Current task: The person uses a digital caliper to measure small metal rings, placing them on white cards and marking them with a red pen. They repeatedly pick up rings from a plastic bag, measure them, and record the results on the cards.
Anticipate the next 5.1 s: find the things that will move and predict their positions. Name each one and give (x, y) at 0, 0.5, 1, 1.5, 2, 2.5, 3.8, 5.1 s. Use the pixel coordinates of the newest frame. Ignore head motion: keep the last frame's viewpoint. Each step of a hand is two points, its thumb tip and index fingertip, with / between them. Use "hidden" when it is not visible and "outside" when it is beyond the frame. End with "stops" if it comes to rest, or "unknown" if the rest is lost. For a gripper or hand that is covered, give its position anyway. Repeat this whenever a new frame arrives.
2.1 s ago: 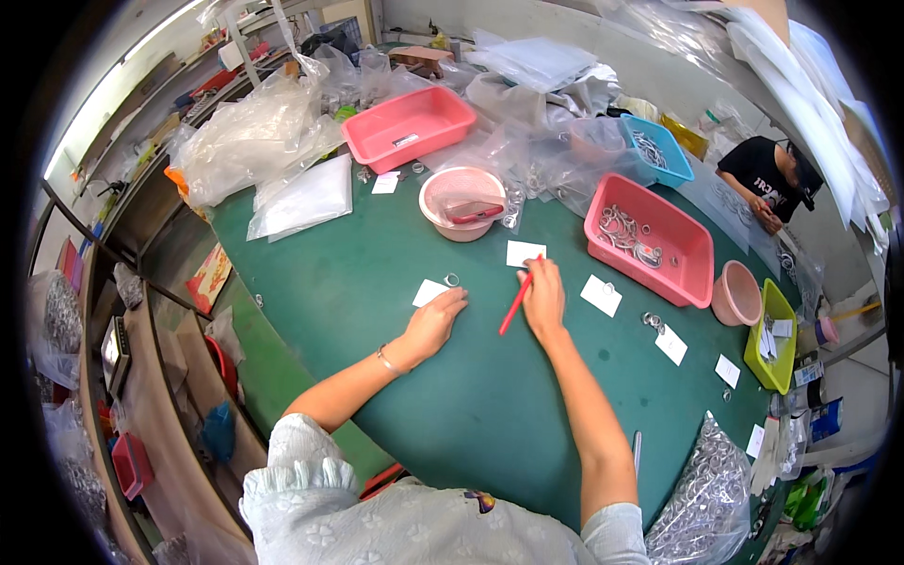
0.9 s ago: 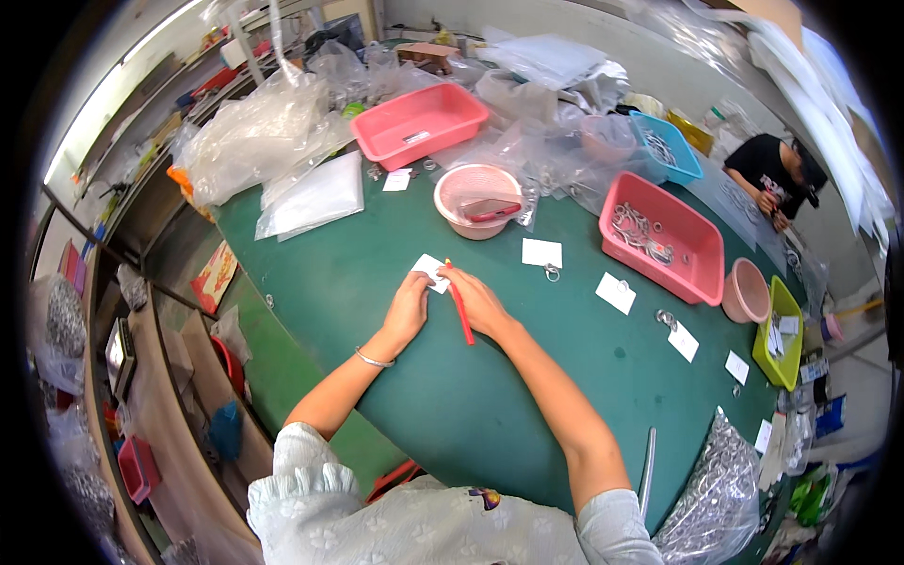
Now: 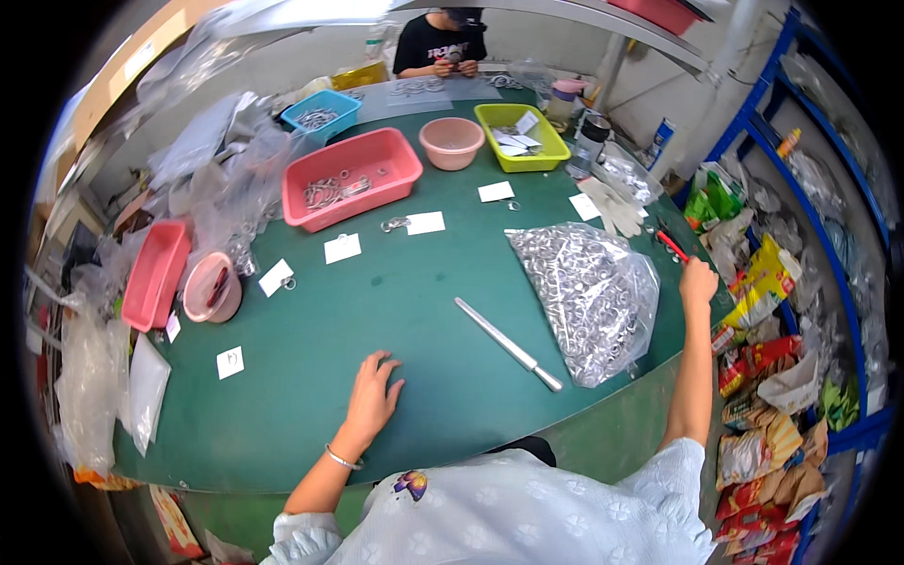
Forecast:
red pencil: (675, 249) (647, 275) (661, 296) stops
metal ring-sizing stick: (507, 343) (507, 343) (507, 343) (500, 364) (635, 411) (582, 377) (477, 393) (463, 404)
silver signet ring: hidden hidden hidden hidden hidden (520, 329) (463, 388) (455, 404)
left hand: (401, 383)/(398, 364) (416, 392)/(416, 375) (457, 384)/(456, 362) (625, 352)/(637, 348) (627, 327)/(626, 314) (507, 334)/(520, 311) (460, 402)/(460, 363) (455, 421)/(458, 390)
right hand: (688, 265)/(691, 267) (654, 289)/(663, 289) (542, 372)/(551, 350) (521, 395)/(527, 380) (650, 450)/(651, 433) (605, 415)/(609, 391) (529, 425)/(527, 395) (513, 437)/(512, 405)

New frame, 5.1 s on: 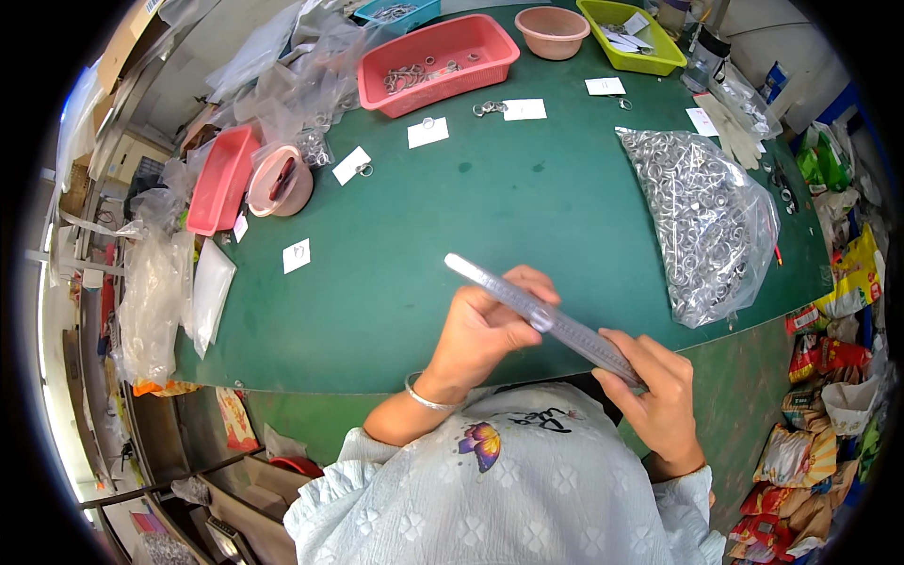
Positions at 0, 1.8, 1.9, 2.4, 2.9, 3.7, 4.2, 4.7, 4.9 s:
metal ring-sizing stick: (551, 321) (548, 295) (548, 295) (547, 294) (545, 296) (532, 301) (525, 315) (552, 295) (551, 290)
silver signet ring: (542, 319) (541, 299) (542, 296) (544, 298) (543, 297) (527, 301) (465, 285) (468, 268) (467, 276)
left hand: (539, 343)/(550, 302) (537, 313)/(554, 285) (538, 310)/(552, 281) (540, 311)/(555, 285) (536, 312)/(549, 280) (530, 322)/(544, 289) (477, 301)/(481, 276) (476, 277)/(469, 246) (476, 286)/(471, 259)
right hand: (601, 373)/(610, 333) (588, 346)/(598, 309) (585, 344)/(596, 306) (586, 350)/(597, 311) (585, 349)/(594, 311) (577, 350)/(586, 320) (570, 350)/(580, 330) (584, 343)/(595, 324) (582, 340)/(593, 322)

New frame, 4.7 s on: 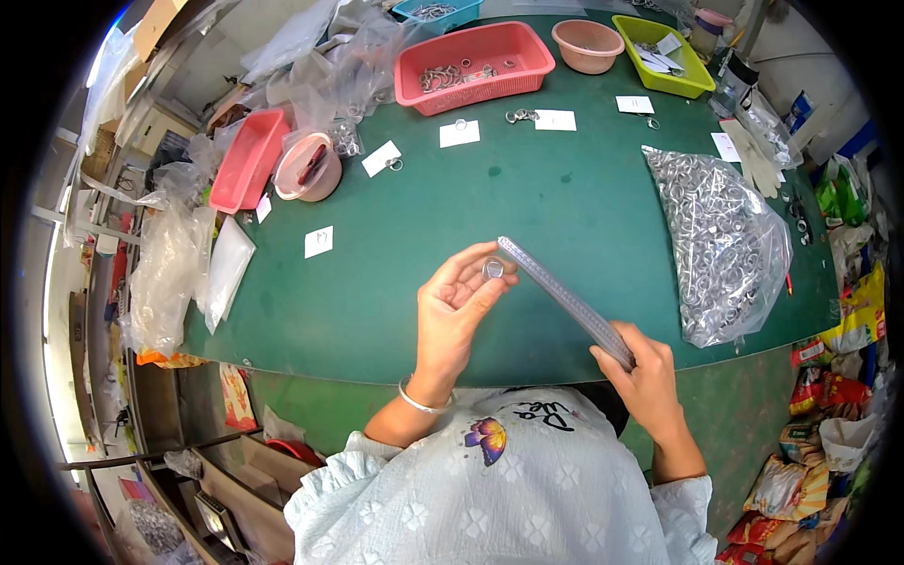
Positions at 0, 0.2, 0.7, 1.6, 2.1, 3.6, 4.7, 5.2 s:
metal ring-sizing stick: (569, 302) (569, 297) (559, 313) (550, 332) (561, 313) (569, 290) (593, 275) (589, 277)
silver signet ring: (493, 268) (490, 277) (474, 266) (547, 330) (562, 315) (452, 197) (489, 166) (444, 126)
left hand: (500, 278)/(495, 248) (498, 287)/(495, 260) (489, 283)/(495, 244) (542, 344)/(550, 315) (554, 328)/(568, 297) (468, 201)/(467, 190) (487, 178)/(523, 179) (450, 131)/(448, 127)
right hand: (596, 351)/(608, 335) (594, 349)/(606, 332) (594, 363)/(598, 330) (588, 380)/(593, 340) (590, 374)/(600, 334) (593, 329)/(598, 306) stops

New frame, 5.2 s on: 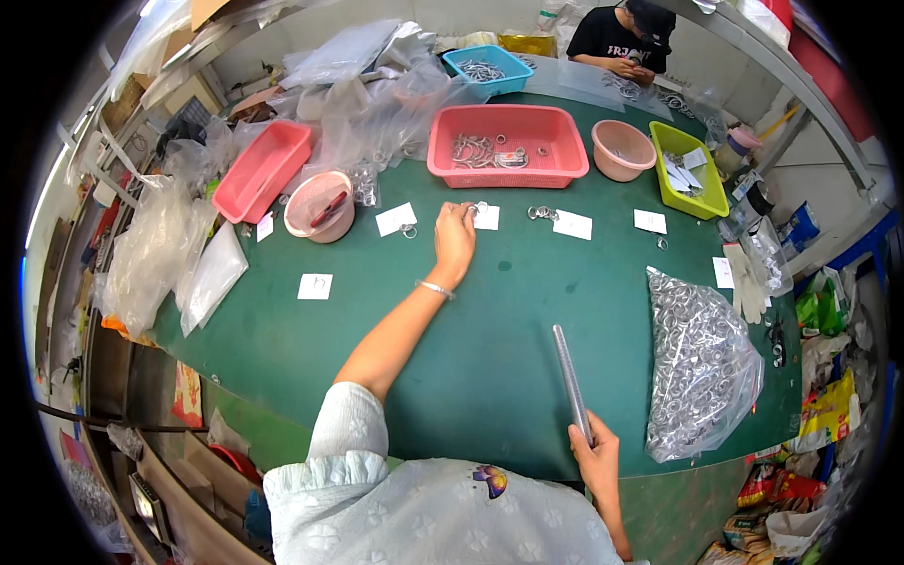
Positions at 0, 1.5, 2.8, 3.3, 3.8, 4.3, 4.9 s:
metal ring-sizing stick: (572, 386) (701, 477) (598, 443) (580, 441) (568, 446) stops
silver signet ring: (472, 209) (484, 223) stops
silver metal ring: hidden hidden (599, 419) (582, 441) (575, 450) stops
left hand: (473, 212)/(472, 205) (718, 395)/(715, 390) (588, 429)/(604, 404) (575, 453)/(591, 428) (571, 469)/(582, 436) (563, 471)/(579, 442) (563, 470)/(580, 441)
right hand: (570, 429)/(575, 413) (678, 493)/(684, 479) (600, 486)/(613, 465) (588, 489)/(602, 463) (579, 493)/(597, 464) stops

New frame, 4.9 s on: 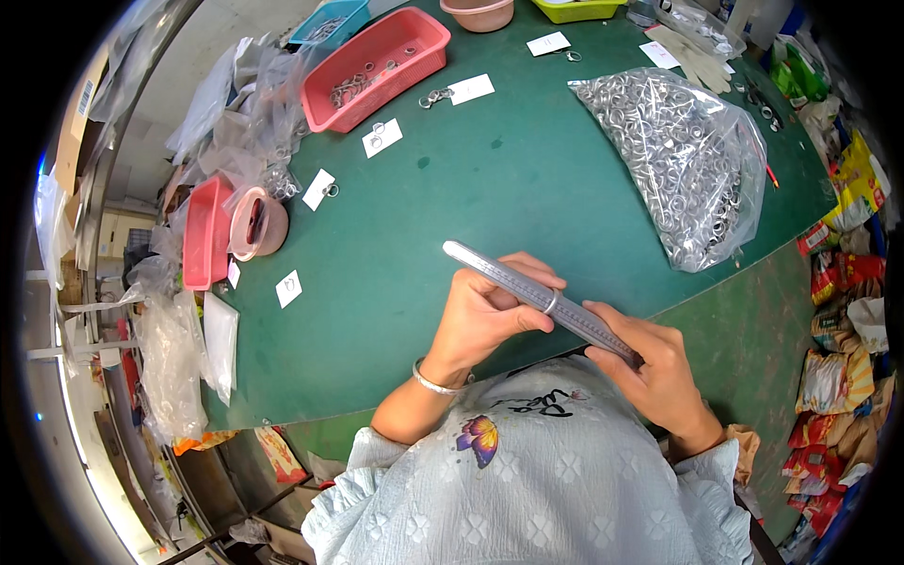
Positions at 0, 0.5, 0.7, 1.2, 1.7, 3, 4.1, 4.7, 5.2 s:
metal ring-sizing stick: (547, 299) (543, 302) (541, 303) (538, 302) (541, 302) (541, 292) (543, 293) (546, 264) (549, 254)
silver metal ring: (552, 302) (548, 305) (546, 306) (543, 305) (546, 305) (544, 294) (547, 294) (546, 269) (544, 263)
left hand: (551, 329)/(556, 286) (547, 332)/(551, 284) (542, 334)/(550, 285) (540, 330)/(546, 289) (546, 328)/(552, 288) (541, 314)/(550, 281) (544, 320)/(554, 280) (536, 289)/(549, 248) (537, 283)/(550, 237)
right hand: (590, 353)/(593, 303) (587, 354)/(588, 302) (585, 355)/(586, 302) (585, 355)/(584, 304) (588, 357)/(589, 304) (588, 351)/(593, 301) (589, 349)/(593, 298) (582, 323)/(582, 278) (585, 312)/(589, 266)

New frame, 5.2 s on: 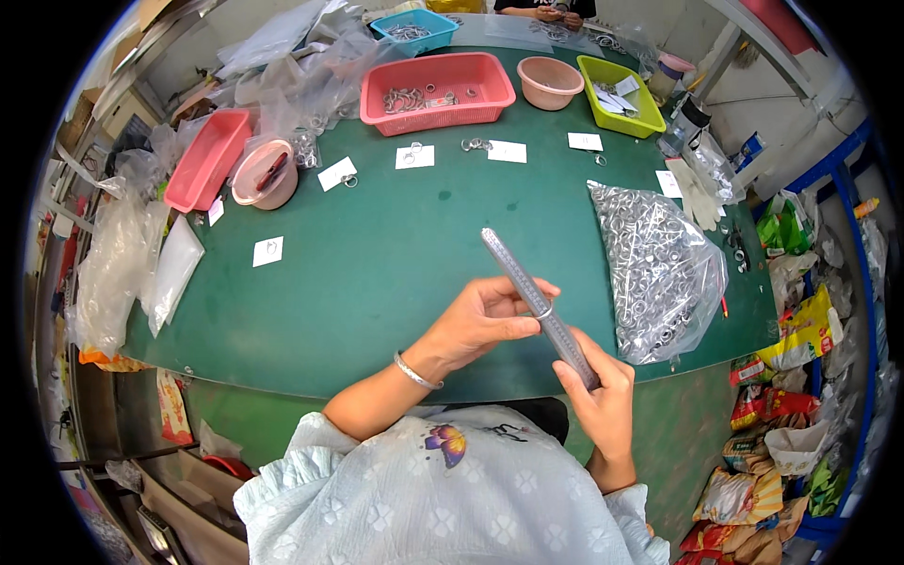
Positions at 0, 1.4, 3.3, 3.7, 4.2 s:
silver metal ring: (544, 314) (550, 297) stops
left hand: (536, 326)/(552, 296) (538, 308)/(554, 282) (545, 308)/(559, 278) (544, 309)/(559, 279) (541, 310)/(554, 284)
right hand: (556, 362)/(569, 329) (571, 352)/(586, 317) (570, 348)/(584, 321) stops

